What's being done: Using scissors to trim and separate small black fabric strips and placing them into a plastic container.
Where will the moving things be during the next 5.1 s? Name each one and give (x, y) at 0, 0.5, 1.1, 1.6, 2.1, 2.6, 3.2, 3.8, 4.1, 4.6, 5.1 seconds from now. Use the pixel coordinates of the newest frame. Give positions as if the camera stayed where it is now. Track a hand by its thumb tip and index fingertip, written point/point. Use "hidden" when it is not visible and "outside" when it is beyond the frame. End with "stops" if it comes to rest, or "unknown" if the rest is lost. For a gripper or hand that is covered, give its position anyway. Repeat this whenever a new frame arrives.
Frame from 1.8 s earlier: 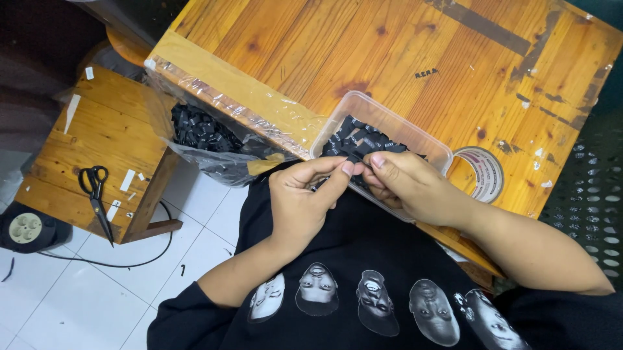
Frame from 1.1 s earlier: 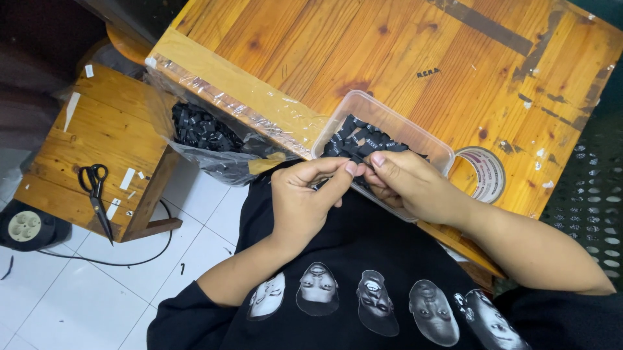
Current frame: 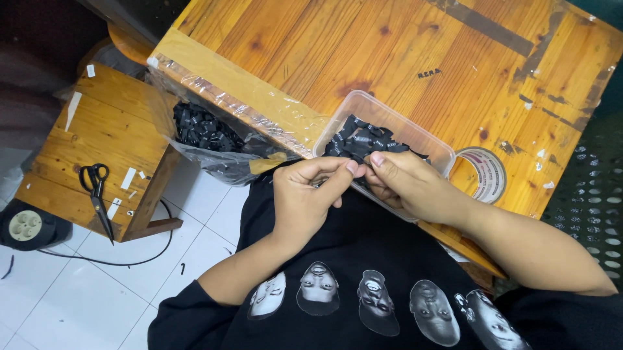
small black thread snips: (367, 164) (367, 167) (367, 166) (366, 166) (366, 166) (403, 150) (427, 135) (374, 172) stops
left hand: (354, 165)/(355, 157) (352, 166)/(354, 159) (351, 165)/(353, 161) (354, 168)/(355, 163) (355, 168)/(356, 163) (355, 166)/(363, 165) (362, 174)/(365, 169) (359, 166)/(365, 160) (361, 166)/(367, 164) (361, 168)/(367, 166) (365, 171)/(371, 170)
right hand: (373, 151)/(384, 192) (371, 153)/(383, 195) (371, 155)/(387, 196) (370, 156)/(387, 194) (369, 154)/(385, 193) (360, 179)/(366, 149) (392, 148)/(389, 146) (382, 155)/(375, 198) (379, 154)/(383, 198) stops

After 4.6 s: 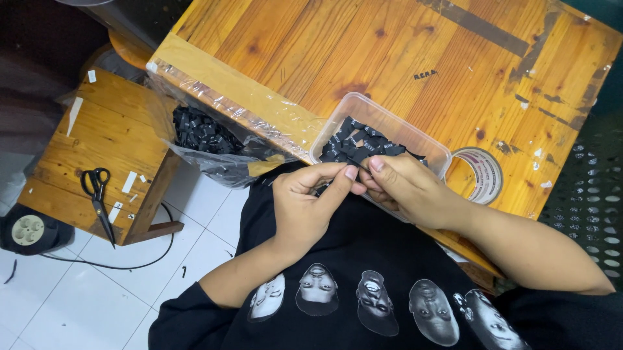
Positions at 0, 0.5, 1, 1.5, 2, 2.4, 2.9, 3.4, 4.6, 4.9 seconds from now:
small black thread snips: (367, 171) (366, 170) (365, 170) (365, 168) (364, 168) (364, 167) (367, 156) (409, 157) (371, 172) (366, 172)
left hand: (355, 169)/(362, 166) (359, 172)/(365, 171) (358, 170)/(363, 169) (353, 166)/(359, 168) (354, 166)/(360, 168) (356, 166)/(363, 167) (347, 161)/(352, 161) (358, 170)/(369, 169) (344, 165)/(346, 157) (348, 165)/(349, 160)
right hand: (371, 154)/(378, 201) (371, 157)/(382, 200) (369, 158)/(381, 203) (367, 156)/(382, 199) (365, 157)/(381, 197) (365, 157)/(378, 198) (374, 144)/(376, 186) (367, 175)/(366, 166) (378, 158)/(358, 190) (373, 158)/(371, 200)

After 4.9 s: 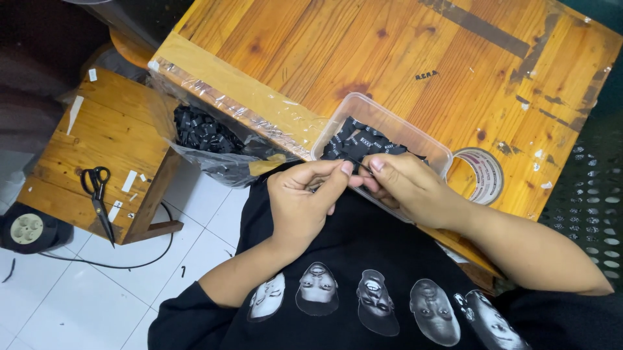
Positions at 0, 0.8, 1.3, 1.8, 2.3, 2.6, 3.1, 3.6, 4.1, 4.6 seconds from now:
small black thread snips: (368, 171) (367, 170) (366, 169) (366, 169) (367, 169) (366, 168) (397, 150) (425, 139) (407, 140) (373, 167)
black fabric label strip: (354, 158) (356, 160) (357, 159) (355, 158) (359, 161) (358, 161) (356, 165) (371, 165) (365, 153) (346, 152)
left hand: (350, 164)/(351, 159) (356, 167)/(358, 160) (353, 166)/(354, 160) (352, 166)/(354, 161) (357, 168)/(360, 164) (356, 166)/(359, 162) (348, 166)/(358, 160) (360, 172)/(370, 164) (356, 170)/(361, 166) (345, 161)/(344, 151)
right hand: (376, 158)/(373, 199) (374, 154)/(382, 196) (371, 154)/(382, 196) (370, 154)/(380, 197) (368, 155)/(383, 198) (370, 154)/(379, 195) (359, 171)/(360, 152) (378, 157)/(382, 149) (416, 135)/(381, 147) (379, 154)/(368, 193)

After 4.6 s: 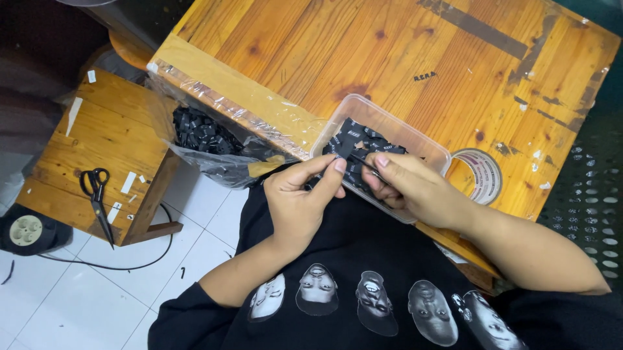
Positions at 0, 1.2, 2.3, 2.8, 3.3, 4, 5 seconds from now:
small black thread snips: (372, 168) (364, 165) (364, 166) (364, 165) (366, 157) (430, 139) (370, 169)
black fabric label strip: (345, 153) (353, 157) (353, 159) (354, 160) (350, 158) (376, 165) (357, 154)
left hand: (343, 162)/(342, 152) (351, 163)/(349, 156) (351, 165)/(349, 157) (353, 167)/(351, 160) (349, 163)/(349, 155) (366, 180)/(376, 172) (352, 166)/(359, 162)
right hand: (378, 155)/(367, 194) (368, 152)/(375, 196) (367, 154)/(377, 200) (365, 154)/(379, 202) (372, 147)/(370, 187) (391, 151)/(390, 147) (376, 154)/(370, 196)

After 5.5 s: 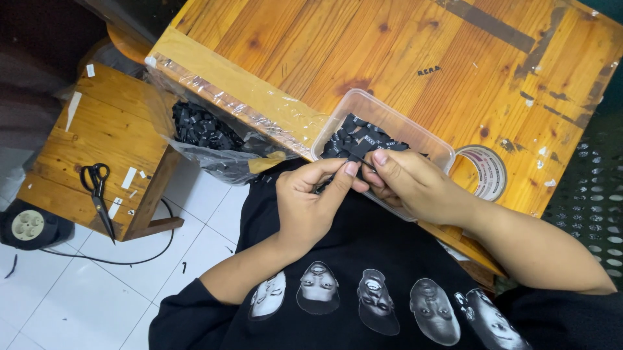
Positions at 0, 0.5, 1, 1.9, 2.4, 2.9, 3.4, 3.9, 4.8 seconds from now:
small black thread snips: (370, 165) (369, 165) (368, 165) (382, 154) (389, 151) (407, 113) (414, 109) (385, 151) (377, 155)
black fabric label strip: (359, 155) (360, 156) (360, 158) (355, 157) (355, 159) (367, 136) (375, 141) (360, 133) (365, 141)
left hand: (356, 165)/(362, 160) (357, 164)/(363, 162) (357, 164)/(364, 165) (350, 158)/(363, 157) (353, 162)/(367, 167) (357, 148)/(367, 150) (367, 160)/(375, 160) (354, 149)/(364, 146) (356, 155)/(363, 158)
right hand: (373, 150)/(379, 196) (372, 149)/(385, 196) (372, 148)/(386, 192) (389, 136)/(373, 167) (356, 167)/(354, 152) (376, 132)/(373, 126) (390, 130)/(388, 123) (396, 143)/(386, 175) (384, 144)/(382, 183)

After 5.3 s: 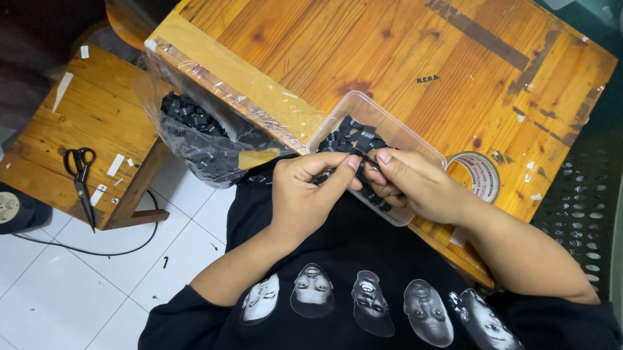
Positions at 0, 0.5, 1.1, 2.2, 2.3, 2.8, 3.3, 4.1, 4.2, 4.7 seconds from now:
small black thread snips: (372, 162) (371, 163) (370, 164) (370, 164) (369, 164) (402, 146) (408, 151) (399, 155) (384, 163) (374, 167)
black fabric label strip: (362, 149) (361, 151) (361, 156) (362, 159) (361, 159) (361, 163) (369, 169) (349, 140) (349, 137) (368, 150)
left hand: (358, 158)/(367, 161) (356, 159)/(364, 163) (360, 162)/(367, 168) (357, 165)/(365, 168) (357, 165)/(365, 168) (351, 161)/(371, 157) (366, 170)/(381, 180) (349, 157)/(364, 157) (350, 157)/(360, 154) (365, 163)/(375, 173)
right hand: (379, 150)/(381, 189) (377, 152)/(384, 192) (377, 152)/(384, 190) (375, 154)/(386, 191) (374, 153)/(387, 191) (363, 178)/(373, 149) (369, 166)/(369, 160) (410, 138)/(379, 166) (394, 146)/(372, 179) (382, 150)/(379, 193)

